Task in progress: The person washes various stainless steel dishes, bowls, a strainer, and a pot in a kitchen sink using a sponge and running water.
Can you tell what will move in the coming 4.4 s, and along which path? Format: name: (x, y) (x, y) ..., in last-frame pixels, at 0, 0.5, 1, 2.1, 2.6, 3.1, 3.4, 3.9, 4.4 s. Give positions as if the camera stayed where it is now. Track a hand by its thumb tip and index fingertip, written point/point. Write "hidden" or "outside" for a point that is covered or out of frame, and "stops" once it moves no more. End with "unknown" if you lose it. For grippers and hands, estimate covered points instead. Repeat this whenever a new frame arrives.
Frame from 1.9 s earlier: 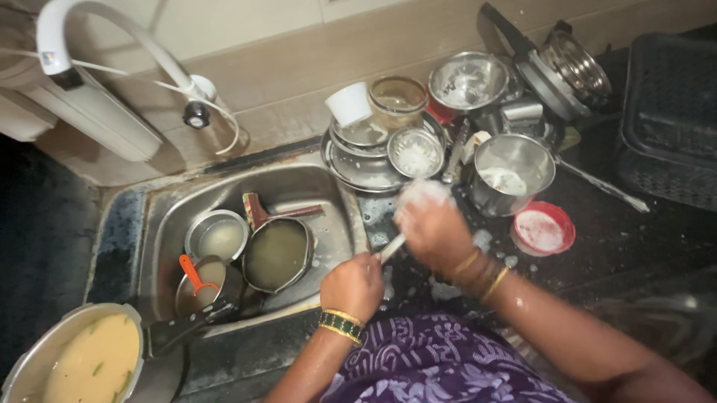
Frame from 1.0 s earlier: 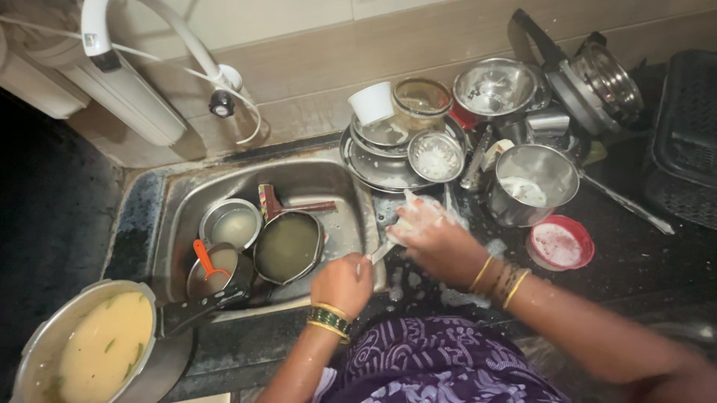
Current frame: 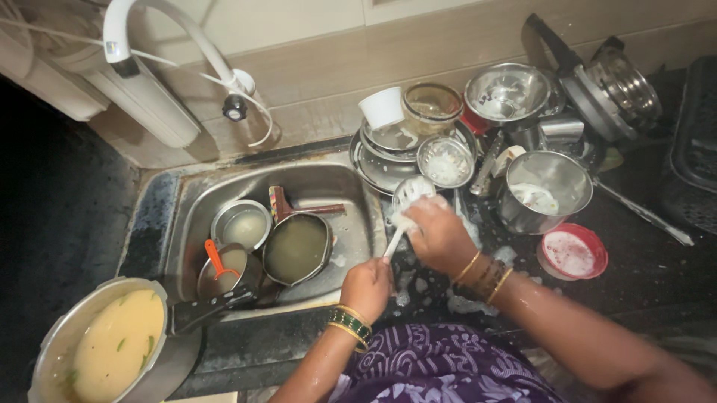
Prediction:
steel slotted spoon: (403, 222) (420, 203) (436, 187) (409, 219) (487, 158) (446, 137) stops
soapy whitish scrub pad: (417, 213) (393, 223) (430, 207) (428, 241) (501, 167) (557, 259) (572, 256) (562, 260) (554, 266)
blackened metal kadai pan: (297, 249) (297, 249) (297, 249) (297, 249) (297, 249) (292, 253) (295, 254) (337, 265) (333, 240)
left hand: (388, 260)/(389, 279) (400, 251)/(402, 264) (410, 242)/(421, 259) (376, 203)/(377, 199) (365, 273)/(360, 270) (334, 271)/(321, 269) (334, 278)/(328, 274) (353, 255)/(353, 252) (299, 234)/(308, 238)
right hand: (418, 220)/(409, 206) (408, 211)/(393, 209) (412, 209)/(421, 196) (422, 254)/(425, 252) (504, 147)/(489, 153) (545, 249)/(542, 235) (550, 250)/(550, 242) (547, 249)/(548, 248) (549, 246)/(550, 251)

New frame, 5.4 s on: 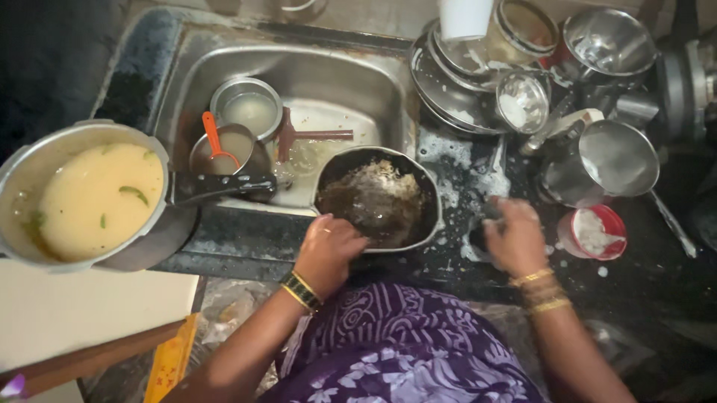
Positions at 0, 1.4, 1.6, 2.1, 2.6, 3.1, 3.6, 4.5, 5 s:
blackened metal kadai pan: (378, 199) (405, 195) (399, 192) (410, 196) stops
dark steel wool scrubber: (484, 229) (383, 230) (408, 167) (406, 186) (409, 183) (384, 183) (371, 196) (361, 196) (380, 172)
left hand: (352, 253)/(364, 246) (364, 233)/(364, 238) (362, 232)/(360, 232) (366, 234)/(363, 236) (365, 234)/(360, 238) (366, 235)/(363, 236) stops
right hand: (490, 225)/(496, 203) (384, 235)/(386, 229) (407, 212)/(411, 199) (396, 207)/(398, 203) (399, 207)/(406, 204) (377, 181)/(379, 179) (368, 188)/(372, 191) (361, 193)/(359, 191) (367, 180)/(366, 181)

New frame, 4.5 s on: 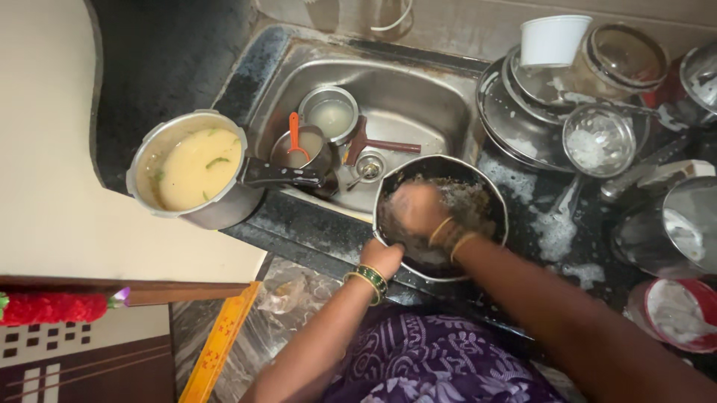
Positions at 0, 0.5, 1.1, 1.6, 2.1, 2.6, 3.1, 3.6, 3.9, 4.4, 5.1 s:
blackened metal kadai pan: (440, 217) (441, 217) (443, 221) (436, 213) (427, 213) (426, 197) (431, 197) (430, 195) (431, 195) (430, 200) (436, 202)
dark steel wool scrubber: (401, 205) (425, 185) (406, 222) (424, 210) (443, 205) (407, 234) (407, 228) (407, 234) (455, 198) (456, 178) (406, 231)
left hand: (399, 247)/(397, 248) (402, 248)/(400, 249) (395, 242)/(395, 238) (394, 237)/(389, 238) (385, 229)/(370, 214) (382, 198)/(371, 173) (382, 200)/(371, 176) (382, 199)/(370, 176) (384, 201)/(371, 179) (384, 206)/(370, 183) (383, 207)/(368, 186)
right hand: (402, 202)/(401, 199) (410, 191)/(410, 191) (406, 224)/(409, 220) (415, 213)/(419, 217) (435, 214)/(440, 212) (407, 241)/(400, 238) (407, 240)/(401, 234) (406, 246)/(404, 238) (447, 220)/(445, 216) (447, 205)/(447, 199) (407, 242)/(405, 238)

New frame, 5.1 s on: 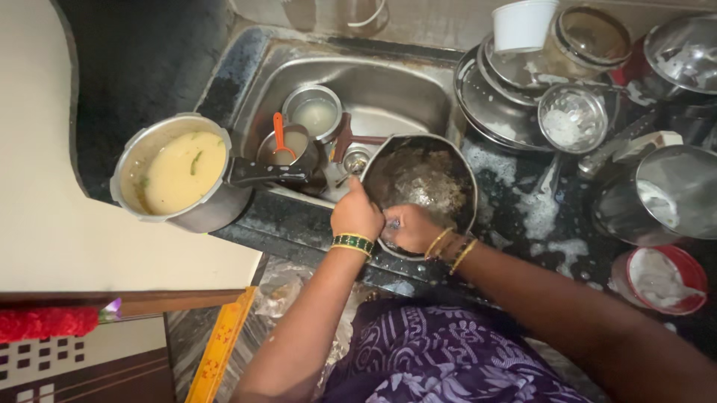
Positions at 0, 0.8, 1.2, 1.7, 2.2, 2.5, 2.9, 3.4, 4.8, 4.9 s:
blackened metal kadai pan: (420, 196) (418, 204) (410, 202) (423, 204) (430, 206) (426, 209) (422, 206) (407, 197) stops
dark steel wool scrubber: (392, 226) (453, 228) (402, 243) (398, 243) (408, 237) (419, 178) (397, 238) (387, 227) (439, 195) (436, 201)
left hand: (367, 204)/(352, 183) (369, 194)/(358, 177) (362, 177)/(367, 155) (372, 173)/(379, 168) (381, 174)/(387, 171) (395, 172)/(399, 170) (380, 171)/(386, 168) (368, 162)/(375, 138) (382, 144)/(383, 151) (380, 144)/(383, 148)
right hand: (393, 237)/(391, 234) (440, 258)/(429, 232) (407, 250)/(401, 243) (405, 249)/(398, 246) (411, 238)/(413, 236) (425, 196)/(423, 192) (394, 248)/(393, 244) (386, 224)/(385, 227) (439, 222)/(435, 215) (432, 222)/(432, 218)

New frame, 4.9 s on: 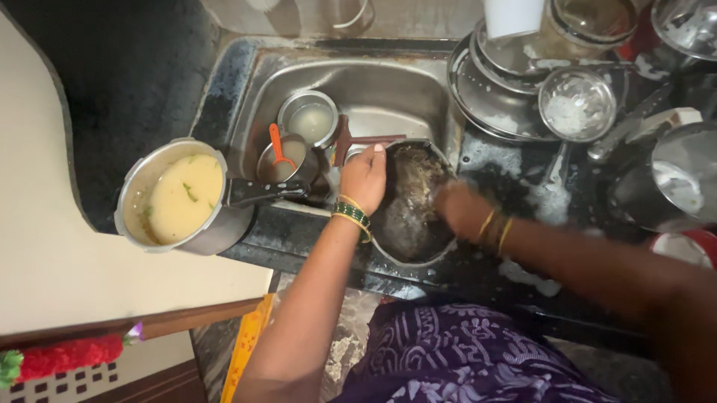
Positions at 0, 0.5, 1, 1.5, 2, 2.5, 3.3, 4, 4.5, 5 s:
blackened metal kadai pan: (412, 203) (481, 214) (420, 213) (419, 207) (419, 207) (420, 207) (424, 205) (408, 192) (380, 173) (357, 160)
dark steel wool scrubber: (444, 198) (448, 217) (432, 194) (409, 171) (418, 175) (403, 200) (389, 178) (388, 208) hidden hidden
left hand: (380, 147)/(383, 150) (423, 190)/(423, 181) (368, 221)/(355, 204) (372, 225)/(360, 221) (374, 228)/(361, 225) (374, 228)/(361, 224) (377, 234)/(363, 229) (368, 211)/(366, 213) (349, 199)/(343, 201) (336, 176)/(329, 177)
right hand: (442, 220)/(441, 216) (453, 226)/(448, 221) (422, 212)/(423, 207) (399, 177)/(400, 174) (402, 188)/(405, 184) (403, 206)/(408, 204) (383, 185)/(380, 181) (377, 146)/(373, 140) outside (304, 5)/(310, 3)

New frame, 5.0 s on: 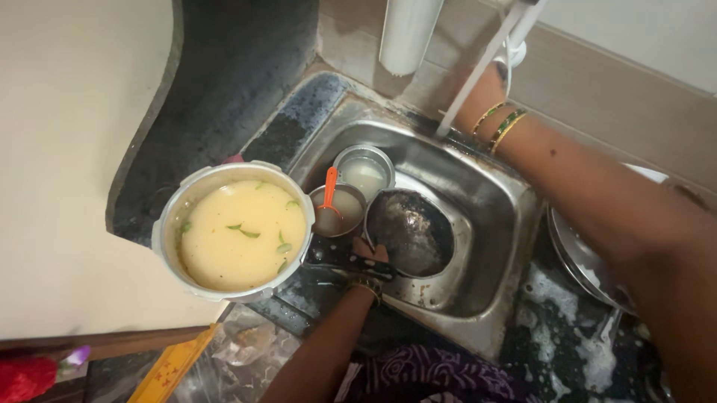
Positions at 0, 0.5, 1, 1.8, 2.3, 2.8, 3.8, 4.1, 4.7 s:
blackened metal kadai pan: (409, 233) (407, 234) (408, 234) (414, 225) (421, 238) (422, 226) (436, 178) (443, 173) (444, 203)
left hand: (383, 240)/(371, 236) (383, 240)/(371, 234) (383, 241)/(371, 234) (382, 243)/(368, 233) (382, 246)/(370, 239) (391, 257)/(383, 253) (398, 137)/(399, 138) (394, 169)/(384, 164) (390, 204)/(380, 183)
right hand: (450, 86)/(454, 86) (408, 139)/(410, 144) (423, 130)/(426, 128) (386, 242)/(384, 237) (434, 286)/(425, 269) (462, 193)/(446, 196) (446, 175)/(445, 179) (404, 231)/(409, 220) (416, 193)/(414, 192)

